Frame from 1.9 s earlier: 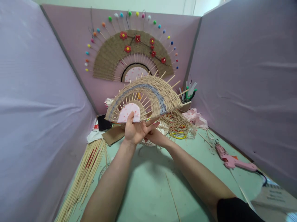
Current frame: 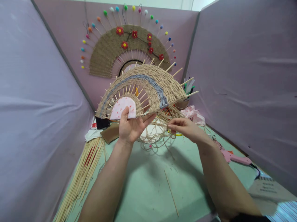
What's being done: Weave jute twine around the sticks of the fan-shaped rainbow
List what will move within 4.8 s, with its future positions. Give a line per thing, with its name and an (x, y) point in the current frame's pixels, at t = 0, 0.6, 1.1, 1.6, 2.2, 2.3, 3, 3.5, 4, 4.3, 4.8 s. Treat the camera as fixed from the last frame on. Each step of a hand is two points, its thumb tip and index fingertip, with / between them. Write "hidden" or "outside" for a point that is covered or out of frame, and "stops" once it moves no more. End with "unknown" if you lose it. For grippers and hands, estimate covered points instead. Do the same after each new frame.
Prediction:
woven rainbow fan with blue stripe: (139, 93) (137, 93) (131, 97) (125, 98) (120, 97) (121, 97) (122, 98) (126, 96) (121, 96) (123, 97) (124, 97)
loose jute twine strand: (157, 136) (156, 134) (158, 130) (159, 130) (160, 130) (160, 131) (161, 130) (161, 131) (161, 133) (161, 134) (159, 132)
left hand: (129, 105)/(144, 100) (130, 106)/(142, 100) (128, 108)/(137, 103) (124, 109)/(130, 105) (124, 109)/(130, 107) (124, 109)/(130, 107) (122, 108)/(128, 105) (122, 108)/(130, 105) (121, 108)/(128, 107) (120, 108)/(129, 109) (120, 107)/(128, 105)
right hand: (167, 125)/(168, 128) (169, 118)/(166, 109) (167, 100)/(164, 106) (167, 103)/(161, 100) (172, 103)/(167, 105) (171, 104)/(167, 105) (172, 106)/(166, 105) (169, 107)/(165, 109) (171, 106)/(172, 110) (171, 108)/(171, 113) (164, 102)/(161, 106)

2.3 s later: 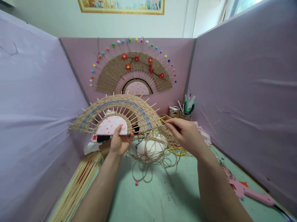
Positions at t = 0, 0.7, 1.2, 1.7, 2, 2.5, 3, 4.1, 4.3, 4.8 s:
right hand: (167, 125)/(164, 125) (167, 127)/(162, 125) (165, 127)/(161, 129) (166, 127)/(168, 131) (166, 129)/(167, 133) (160, 122)/(157, 125) (155, 125)/(160, 132) (160, 129)/(162, 132) (159, 131)/(164, 133) (162, 129)/(162, 131)

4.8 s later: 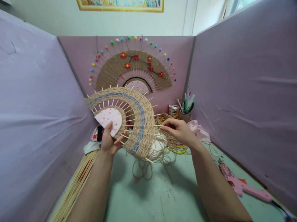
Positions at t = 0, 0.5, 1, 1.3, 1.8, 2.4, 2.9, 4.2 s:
woven rainbow fan with blue stripe: (123, 117) (121, 116) (124, 116) (124, 114) (132, 144) (127, 153) (127, 154) (125, 159)
left hand: (113, 123)/(123, 123) (108, 122)/(121, 127) (110, 122)/(123, 124) (113, 122)/(124, 122) (118, 145)/(125, 143) (114, 157)/(120, 154) (113, 159)/(119, 154) (109, 162)/(112, 156)
right hand: (161, 127)/(162, 129) (162, 126)/(163, 128) (157, 127)/(157, 130) (158, 127)/(157, 130) (157, 141)/(163, 143) (155, 145)/(161, 146) (157, 144)/(160, 145) (147, 150)/(153, 149)

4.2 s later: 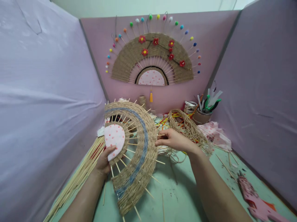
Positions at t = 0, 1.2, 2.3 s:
woven rainbow fan with blue stripe: (131, 148) (134, 155) (130, 155)
right hand: (154, 144)/(161, 145) (161, 135)/(165, 131) (154, 143)/(159, 143)

